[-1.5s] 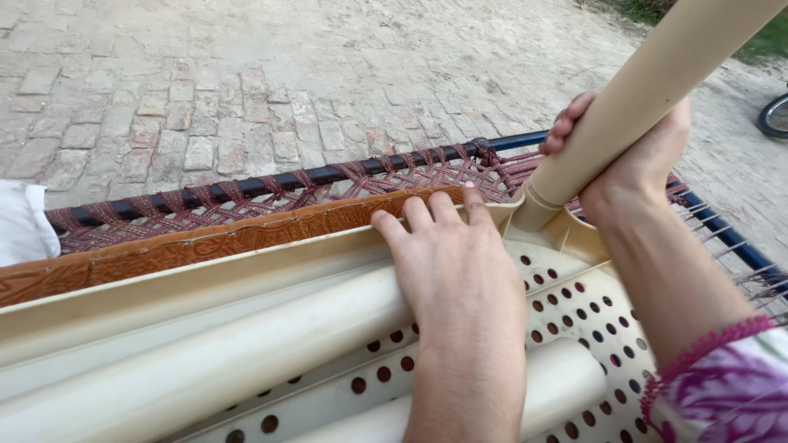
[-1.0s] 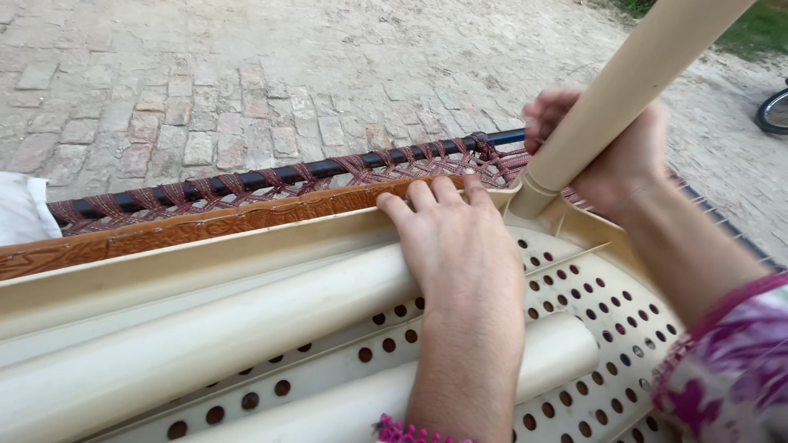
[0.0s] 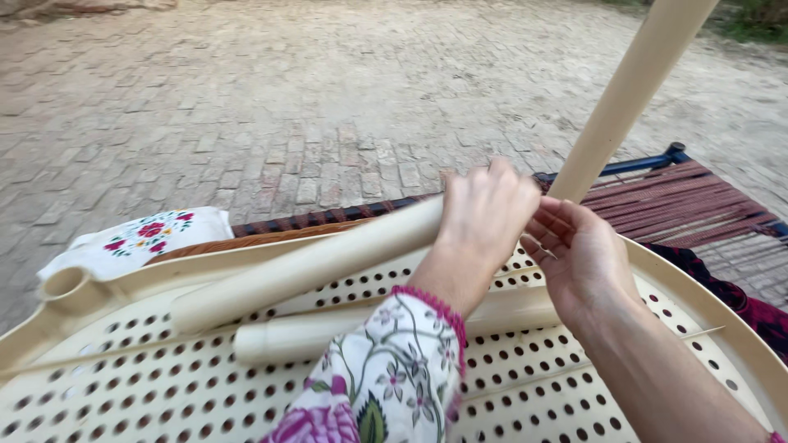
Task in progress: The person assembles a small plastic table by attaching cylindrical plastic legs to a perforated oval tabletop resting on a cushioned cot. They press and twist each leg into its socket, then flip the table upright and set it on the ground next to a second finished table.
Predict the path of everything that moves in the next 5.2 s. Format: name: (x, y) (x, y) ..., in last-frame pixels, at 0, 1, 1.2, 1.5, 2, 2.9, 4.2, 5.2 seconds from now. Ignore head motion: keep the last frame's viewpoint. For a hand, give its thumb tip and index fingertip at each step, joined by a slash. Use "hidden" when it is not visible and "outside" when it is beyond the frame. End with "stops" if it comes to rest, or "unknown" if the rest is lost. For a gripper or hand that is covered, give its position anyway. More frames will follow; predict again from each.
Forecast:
cream plastic table leg: (320, 262) (260, 88) (227, 108) (184, 125) (180, 148) (126, 145) (144, 115) (162, 137)
left hand: (509, 205)/(511, 200) (124, 213)/(102, 161) (188, 256)/(157, 220) (217, 299)/(149, 270) (206, 304)/(134, 271) (206, 306)/(135, 276) (38, 165)/(180, 186) (96, 161)/(186, 189)
right hand: (563, 203)/(542, 203) (185, 201)/(218, 150) (211, 237)/(264, 143) (212, 198)/(267, 109) (193, 220)/(231, 160) (162, 246)/(195, 181) (227, 304)/(253, 239) (226, 313)/(253, 244)

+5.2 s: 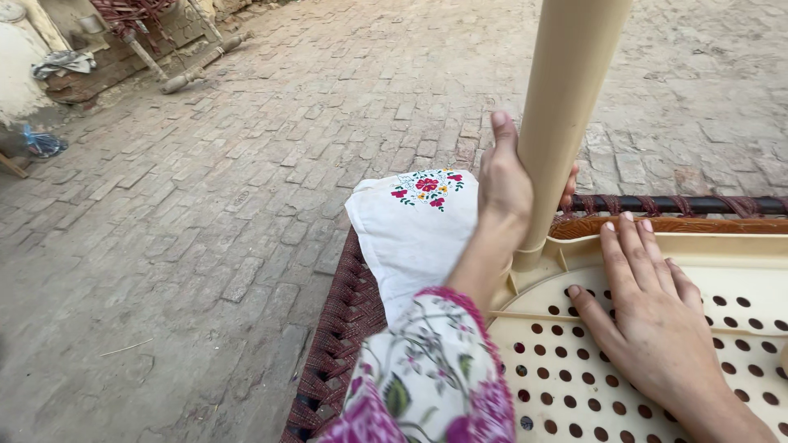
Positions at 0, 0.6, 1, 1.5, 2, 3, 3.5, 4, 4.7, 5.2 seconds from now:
cream plastic table leg: (566, 92) (579, 87) (576, 92) (577, 99) (583, 95) (582, 104) (565, 108) (572, 110) (566, 110) (575, 107)
left hand: (494, 112)/(569, 152) (488, 139)/(558, 173) (531, 112)/(589, 162) (495, 124)/(582, 168) (499, 125)/(578, 165) (503, 133)/(574, 168) (554, 124)/(575, 157) (502, 133)/(566, 167) (560, 136)/(574, 177) (499, 126)/(557, 163)
right hand: (575, 294)/(615, 225) (585, 297)/(625, 226) (586, 299)/(627, 227) (585, 302)/(627, 231) (586, 299)/(629, 228) (591, 294)/(631, 222) (586, 290)/(626, 221) stops

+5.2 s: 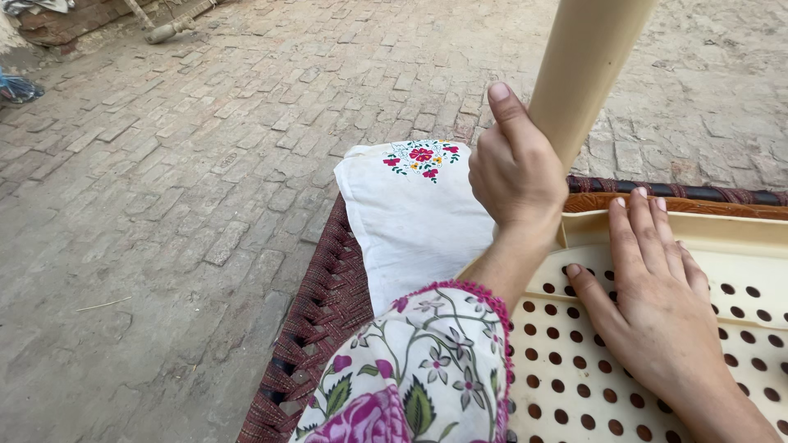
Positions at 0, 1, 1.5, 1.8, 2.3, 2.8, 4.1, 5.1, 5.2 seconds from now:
cream plastic table leg: (585, 68) (522, 206) stops
left hand: (498, 86)/(558, 136) outside/(776, 242) outside outside outside/(645, 341) outside outside outside outside
right hand: (573, 272)/(625, 203) outside outside outside outside outside outside outside outside

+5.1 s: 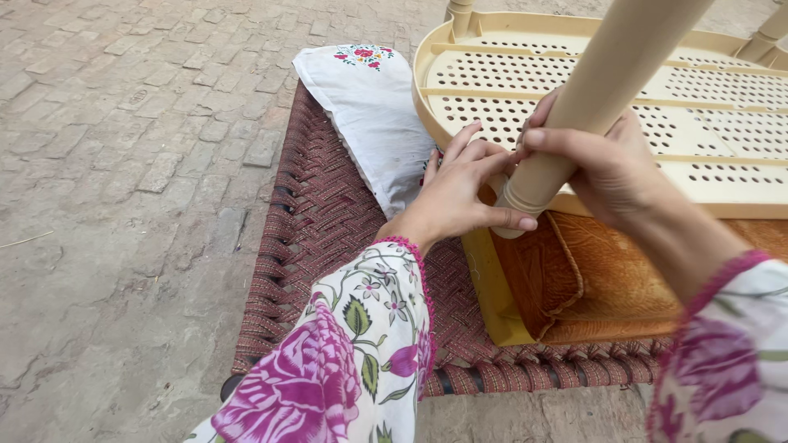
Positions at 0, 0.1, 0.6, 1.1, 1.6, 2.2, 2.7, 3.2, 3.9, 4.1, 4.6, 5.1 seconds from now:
cream plastic table leg: (606, 80) (607, 76) (620, 84) (619, 73) (612, 81) (626, 62) (600, 69) (519, 26) (465, 55) (482, 60) (487, 60) (493, 64)
left hand: (532, 236)/(513, 164) (527, 238)/(511, 172) (542, 232)/(524, 166) (536, 240)/(514, 175) (569, 223)/(540, 126) (621, 97)/(589, 92) (578, 172)/(599, 140) (538, 144)/(506, 110) (499, 110)/(457, 99) (436, 93)/(472, 125) (476, 69)/(504, 135) (429, 85)/(492, 118)
right hand: (541, 136)/(538, 118) (530, 125)/(539, 116) (745, 44)/(568, 102) (634, 42)/(566, 119) (654, 73)/(598, 82) (608, 186)/(628, 196) (612, 183)/(596, 171) (579, 178)/(561, 166) (553, 178)/(545, 174) (566, 167)/(551, 162) (570, 164)/(551, 156) (583, 164)/(562, 157)

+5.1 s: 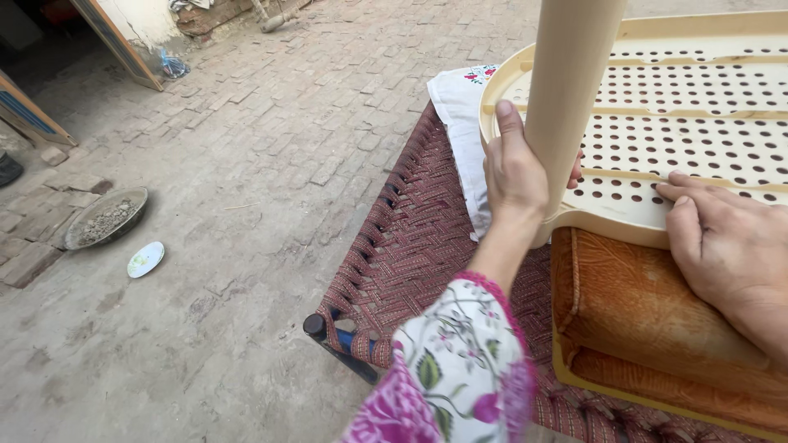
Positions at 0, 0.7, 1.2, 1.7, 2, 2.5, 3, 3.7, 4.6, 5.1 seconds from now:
cream plastic table leg: (570, 80) (572, 86) (588, 87) (571, 69) (554, 84) (544, 93) (564, 102) (574, 100) outside outside
left hand: (495, 102)/(571, 134) (508, 119)/(540, 139) (519, 140)/(516, 143) (501, 143)/(507, 135) (495, 155)/(496, 143) (479, 155)/(505, 153) (492, 148)/(488, 143) (504, 147)/(501, 142) (750, 207)/(683, 208) outside
right hand: (681, 189)/(662, 180) (684, 188)/(664, 179) (689, 187)/(671, 179) (535, 63)/(518, 139) (623, 77)/(528, 114) (569, 91)/(512, 133) (527, 166)/(509, 130) (521, 153)/(518, 136) outside outside

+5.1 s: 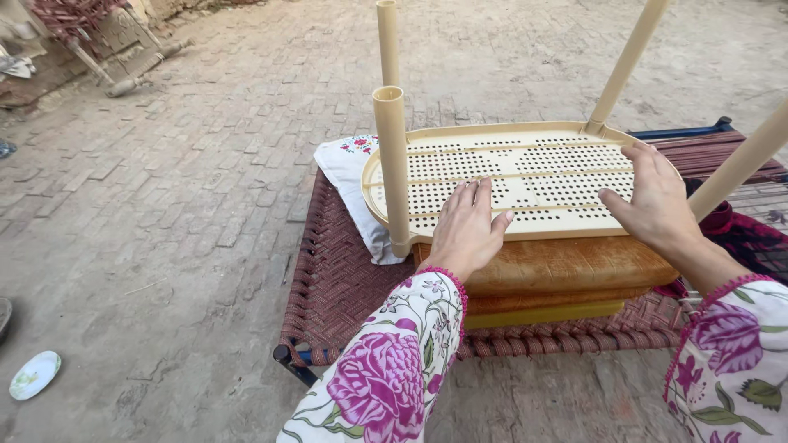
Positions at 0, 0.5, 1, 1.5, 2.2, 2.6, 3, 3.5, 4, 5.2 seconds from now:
cream perforated oval tabletop: (517, 178) (517, 178) (517, 178) (517, 178) (517, 178) (520, 171) (568, 12) outside (613, 2) (589, 151)
cream plastic table leg: (628, 59) (628, 59) (628, 59) (628, 59) (628, 59) (621, 76) outside (758, 8) outside (696, 301)
cream plastic table leg: (389, 55) (389, 55) (389, 55) (389, 55) (389, 55) (389, 62) outside (318, 41) (441, 117) (474, 202)
cream plastic table leg: (394, 170) (394, 170) (394, 170) hidden hidden hidden hidden hidden outside (441, 120)
left hand: (510, 211)/(483, 176) (521, 179)/(496, 146) (533, 147)/(512, 122) (504, 143)/(486, 128) (499, 179)/(486, 178) (498, 159)/(493, 162) outside outside (654, 49)/(669, 13) (631, 234)/(629, 207)
right hand: (601, 192)/(630, 148) (569, 160)/(601, 110) (577, 139)/(598, 99) (532, 147)/(541, 122) (514, 180)/(522, 173) (521, 159)/(526, 158) (560, 5)/outside outside (710, 33)/(720, 24) (691, 276)/(667, 205)

